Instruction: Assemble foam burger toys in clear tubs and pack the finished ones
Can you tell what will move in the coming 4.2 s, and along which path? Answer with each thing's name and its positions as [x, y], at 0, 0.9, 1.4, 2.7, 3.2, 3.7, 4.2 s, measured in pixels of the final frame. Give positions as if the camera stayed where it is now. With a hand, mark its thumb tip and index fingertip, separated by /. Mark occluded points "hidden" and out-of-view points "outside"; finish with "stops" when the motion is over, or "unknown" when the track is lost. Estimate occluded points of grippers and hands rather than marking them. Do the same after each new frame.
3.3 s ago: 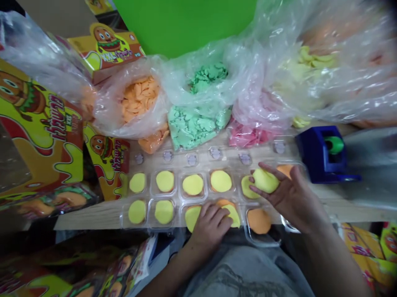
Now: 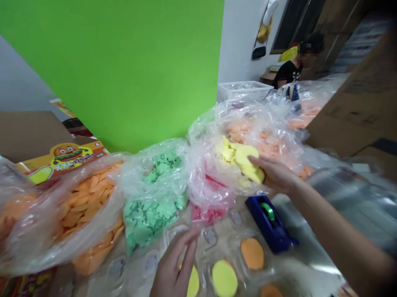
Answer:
stack of yellow foam slices: [249, 163] outside [320, 294] [244, 153] [244, 153] hidden hidden
yellow foam slice: hidden [264, 259] [256, 252] stops
plastic bag of pink foam slices: [210, 191] [210, 191] [210, 191] [210, 191] [217, 191] [211, 188] [210, 183]
right hand: [246, 157]/[239, 159] [339, 288]/[323, 263] [331, 284]/[314, 260] [271, 159]/[266, 144] [241, 190]/[233, 185] [222, 153]/[223, 146] [222, 149]/[223, 148]

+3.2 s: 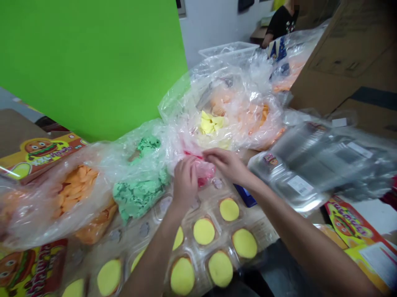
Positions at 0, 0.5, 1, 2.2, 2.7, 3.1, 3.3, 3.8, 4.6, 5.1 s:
plastic bag of pink foam slices: [198, 165] [195, 165] [196, 161] [192, 140] [195, 128] [189, 139] [188, 143] stops
small bunch of pink foam slices: hidden hidden hidden hidden hidden hidden [198, 123] [199, 115] [212, 239] [266, 236]
left hand: [197, 168]/[199, 161] [178, 144]/[170, 143] [173, 130]/[170, 129] [164, 125]/[165, 134] [171, 90]/[170, 97] [155, 121]/[155, 129] [157, 139]/[156, 147] [169, 148]/[177, 134] [202, 218]/[209, 213] [207, 244]/[211, 240]
right hand: [209, 159]/[203, 155] [196, 128]/[197, 120] [198, 125]/[200, 123] unknown

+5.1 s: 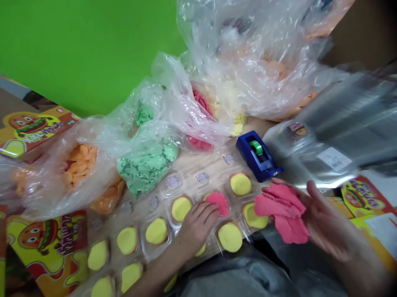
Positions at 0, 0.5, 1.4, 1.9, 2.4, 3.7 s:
small bunch of pink foam slices: [283, 211] [233, 211] [206, 227] [191, 233] [202, 279] [273, 221]
pink foam slice: hidden hidden [184, 214] [179, 208] stops
left hand: [217, 217]/[220, 214] [208, 216]/[211, 203] [180, 216]/[187, 208] [195, 240]/[190, 211] [185, 238]/[191, 236] [256, 217]/[263, 205]
right hand: [301, 185]/[277, 182] [255, 179]/[232, 180] [214, 206]/[210, 199] [202, 214]/[196, 199] [208, 244]/[208, 235] [275, 221]/[271, 207]

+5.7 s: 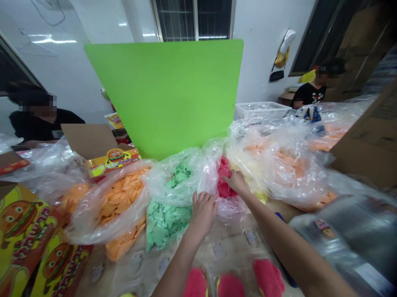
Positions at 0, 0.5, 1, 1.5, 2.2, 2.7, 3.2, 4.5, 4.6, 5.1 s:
pink foam slice: [195, 283] [195, 283] [195, 283] [195, 283] [195, 283] [195, 283] [195, 283] outside outside outside
large bunch of pink foam slices: [225, 175] [237, 173] [246, 199] [250, 268] [262, 281] outside outside outside outside outside
left hand: [216, 203]/[220, 200] [217, 193]/[223, 187] [233, 198]/[237, 193] [235, 282]/[228, 252] outside outside outside outside outside outside
right hand: [225, 175]/[226, 172] [244, 165]/[240, 164] [261, 193]/[253, 187] [263, 249]/[252, 242] [272, 275]/[261, 262] [249, 292]/[242, 278] outside outside/[218, 281] outside/[221, 281] outside/[219, 285]

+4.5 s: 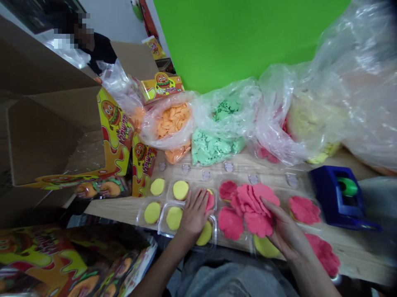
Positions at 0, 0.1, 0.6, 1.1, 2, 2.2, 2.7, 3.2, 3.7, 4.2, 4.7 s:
pink foam slice: [208, 200] [208, 201] [207, 202] [206, 199] [201, 195] stops
large bunch of pink foam slices: [256, 207] [257, 208] [255, 209] [255, 208] [243, 205] [246, 205] [234, 207] [215, 216] [222, 217] [219, 219] [209, 224]
left hand: [213, 209]/[212, 196] [210, 212]/[209, 195] [205, 198]/[204, 198] [215, 217]/[210, 193] [199, 206]/[197, 192] [188, 207]/[189, 192] [203, 208]/[207, 194] [203, 195]/[203, 190] [183, 200]/[185, 194] [188, 202]/[189, 188] [210, 229]/[209, 201]
right hand: [257, 201]/[256, 192] [260, 201]/[258, 192] [258, 202]/[256, 194] [257, 202]/[255, 193] [247, 197]/[246, 189] [250, 199]/[248, 190] [240, 198]/[236, 191] [234, 192]/[215, 194] [235, 194]/[223, 194] [233, 196]/[221, 197] [226, 193]/[210, 189]

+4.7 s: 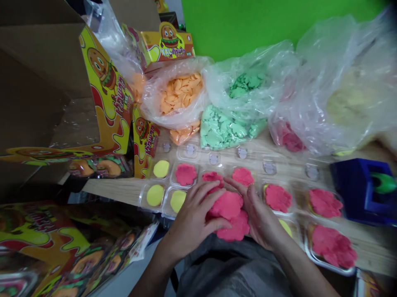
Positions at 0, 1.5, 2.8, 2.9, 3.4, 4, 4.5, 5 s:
large bunch of pink foam slices: [228, 214] [228, 215] [234, 204] [223, 200] [228, 202] [222, 202] [213, 190] [221, 189]
left hand: [228, 219]/[227, 189] [213, 204]/[218, 191] [229, 213]/[237, 203] [210, 193]/[217, 191] [169, 174]/[169, 168] [225, 212]/[222, 192] [207, 187]/[208, 190] [144, 201]/[143, 191]
right hand: [252, 182]/[228, 176] [238, 186]/[225, 183] [246, 177]/[232, 180] [241, 179]/[230, 183] [242, 179]/[230, 181] [239, 180]/[225, 177] [222, 190]/[220, 174] [227, 192]/[232, 183]

